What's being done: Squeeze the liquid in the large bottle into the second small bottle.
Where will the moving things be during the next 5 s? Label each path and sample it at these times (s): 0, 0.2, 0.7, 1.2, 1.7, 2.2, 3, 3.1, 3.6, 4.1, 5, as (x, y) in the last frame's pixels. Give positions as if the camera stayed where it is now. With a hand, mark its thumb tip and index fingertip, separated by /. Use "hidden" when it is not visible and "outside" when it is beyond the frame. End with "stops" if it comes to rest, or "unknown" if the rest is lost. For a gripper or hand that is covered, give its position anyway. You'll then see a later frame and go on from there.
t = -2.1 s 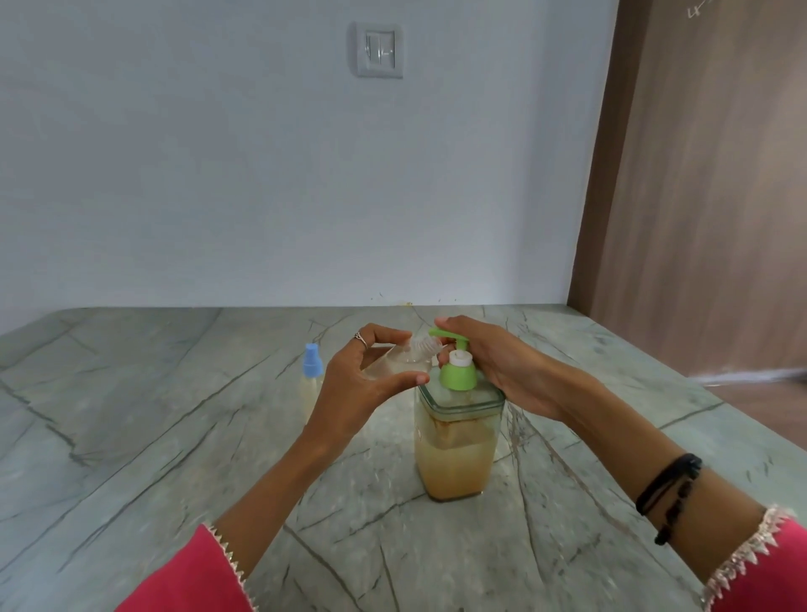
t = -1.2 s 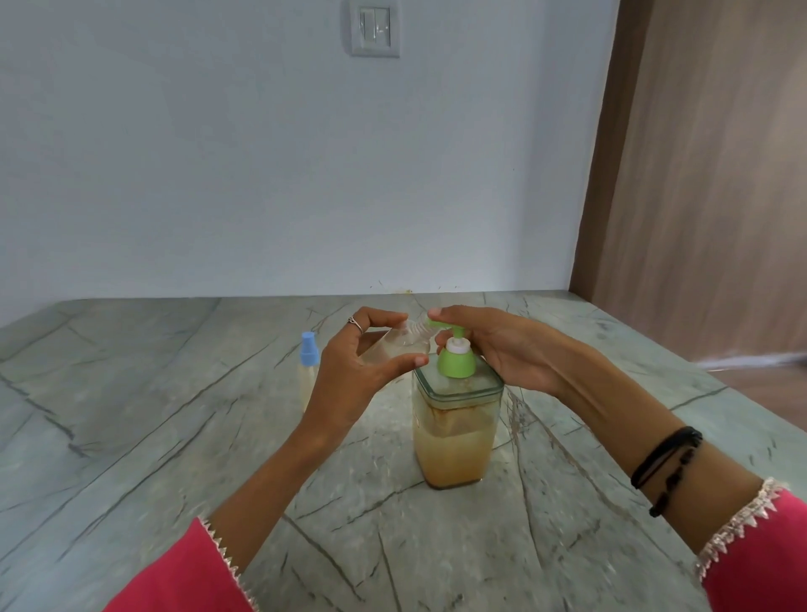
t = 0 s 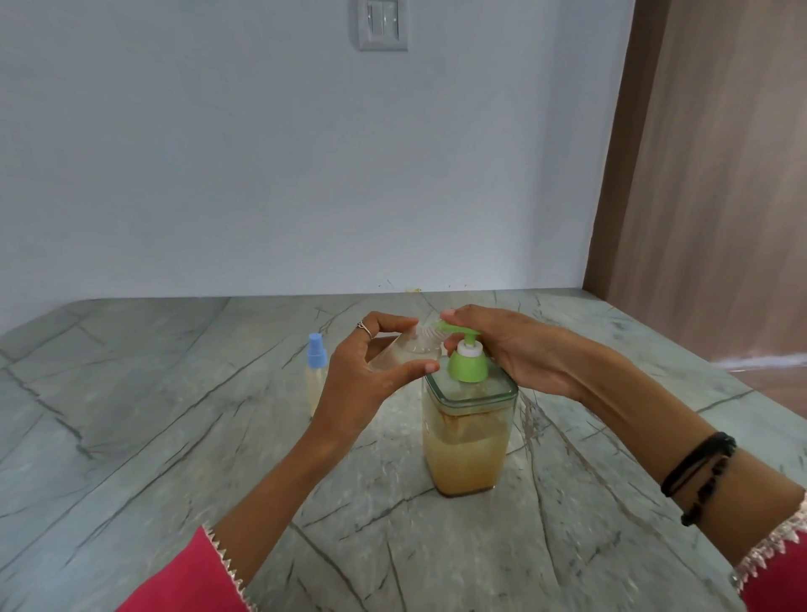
right hand: (436, 314)/(427, 330) (445, 303)/(433, 337) (442, 350)/(463, 316) (443, 339)/(463, 327) (447, 337)/(468, 334) (450, 338)/(457, 314) (450, 342)/(455, 320) (452, 340)/(455, 318) (450, 337)/(468, 320) (449, 338)/(447, 319) (451, 337)/(448, 327)

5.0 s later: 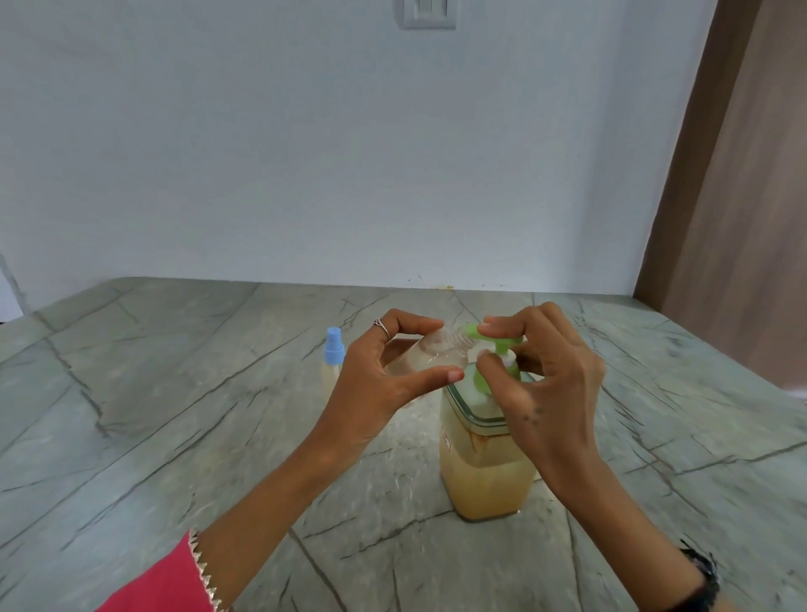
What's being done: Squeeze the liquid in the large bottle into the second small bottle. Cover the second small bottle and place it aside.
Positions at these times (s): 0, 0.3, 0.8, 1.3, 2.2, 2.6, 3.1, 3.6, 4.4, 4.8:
small clear bottle: (429, 352) (428, 353) (430, 353) (428, 352) (428, 355) (421, 367) (371, 395) (347, 430) stops
white spray cap with tube: hidden hidden hidden hidden hidden hidden hidden (384, 393) (391, 382) (389, 354)
large bottle with green pump: (484, 447) (484, 447) (483, 448) (482, 449) (483, 449) (485, 456) (471, 478) stops
left hand: (462, 377)/(442, 330) (462, 378)/(442, 330) (463, 377)/(442, 330) (459, 375)/(442, 329) (455, 375)/(436, 332) (446, 357)/(425, 333) (397, 394)/(368, 336) (373, 430)/(338, 365) (369, 423)/(346, 372) (372, 423)/(349, 379)
right hand: (482, 345)/(479, 333) (483, 348)/(482, 334) (481, 342)/(483, 336) (484, 345)/(485, 320) (486, 345)/(488, 321) (487, 345)/(488, 320) (460, 363)/(450, 328) (387, 416)/(392, 373) (388, 388)/(395, 371) (386, 355)/(396, 331)

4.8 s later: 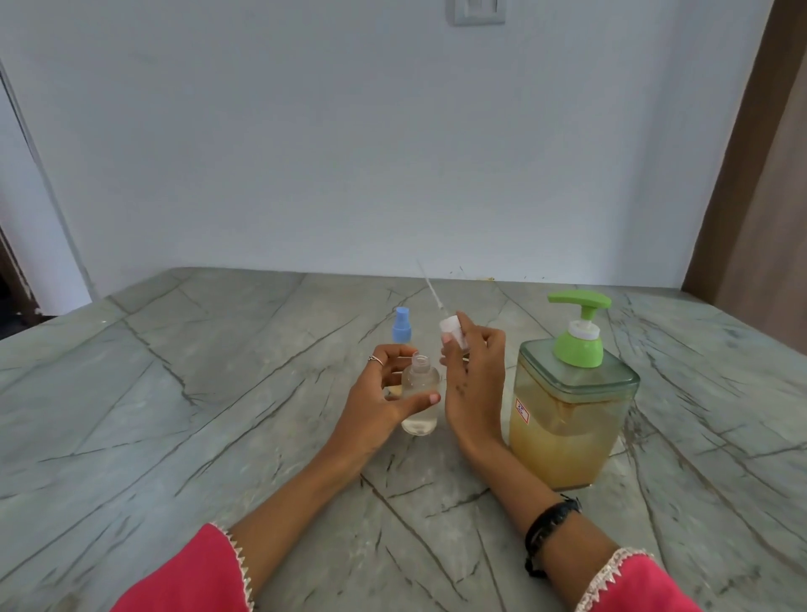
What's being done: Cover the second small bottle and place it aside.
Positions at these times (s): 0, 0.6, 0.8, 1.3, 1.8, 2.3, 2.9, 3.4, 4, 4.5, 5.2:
white spray cap with tube: (451, 332) (435, 321) (447, 326) (465, 316) (475, 311) (479, 313) (481, 304) (492, 303) (449, 314) (437, 322) (422, 348)
right hand: (449, 332)/(457, 311) (442, 317)/(437, 322) (438, 319)/(442, 317) (469, 313)/(476, 281) (489, 312)/(469, 288) (461, 307)/(488, 292) (470, 300)/(490, 279) (491, 300)/(506, 271) (441, 311)/(444, 287) (433, 316)/(427, 291) (423, 326)/(404, 320)

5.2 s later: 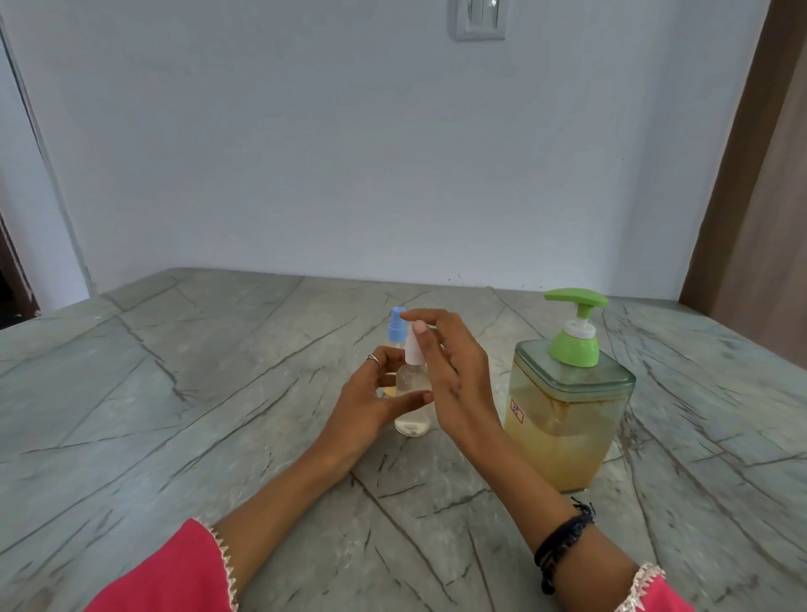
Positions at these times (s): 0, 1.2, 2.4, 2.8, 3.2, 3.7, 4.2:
left hand: (440, 385)/(419, 357) (436, 389)/(420, 361) (430, 387)/(409, 358) (434, 389)/(412, 358) (433, 391)/(416, 363) (436, 388)/(400, 341) (437, 390)/(394, 335)
right hand: (417, 321)/(398, 315) (402, 329)/(419, 319) (472, 319)/(446, 316) (401, 350)/(415, 311) (401, 352)/(415, 318) (389, 362)/(425, 323) (386, 360)/(429, 330)

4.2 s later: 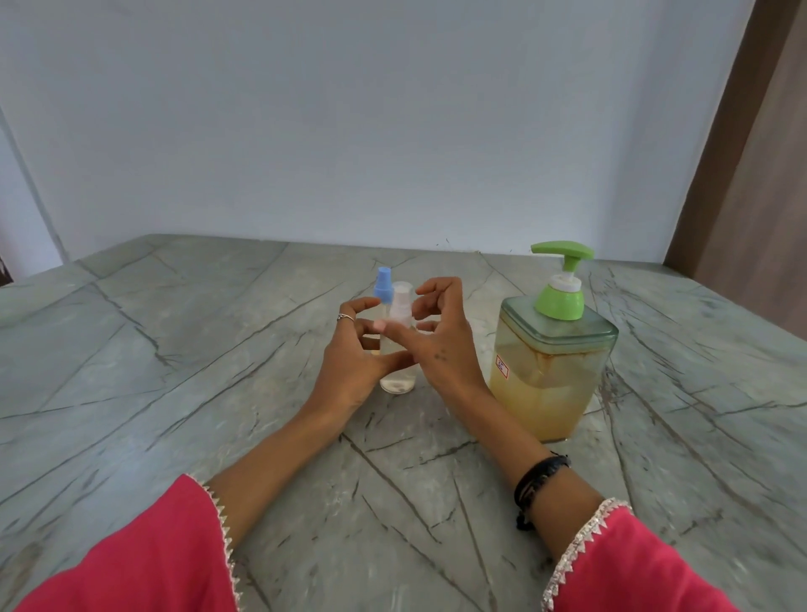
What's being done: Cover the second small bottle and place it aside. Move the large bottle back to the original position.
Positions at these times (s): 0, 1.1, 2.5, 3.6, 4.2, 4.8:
small clear bottle: (398, 356) (397, 355) (423, 329) (425, 314) stops
white spray cap with tube: (401, 303) (399, 302) (428, 282) (427, 273) stops
left hand: (423, 348)/(380, 295) (421, 347)/(409, 322) (405, 359)/(393, 318) (392, 362)/(381, 318) (411, 351)/(408, 342) (486, 387)/(475, 325)
right hand: (372, 318)/(415, 289) (395, 308)/(384, 293) (411, 324)/(442, 298) (427, 334)/(441, 308) (418, 338)/(419, 332) (528, 373)/(573, 387)

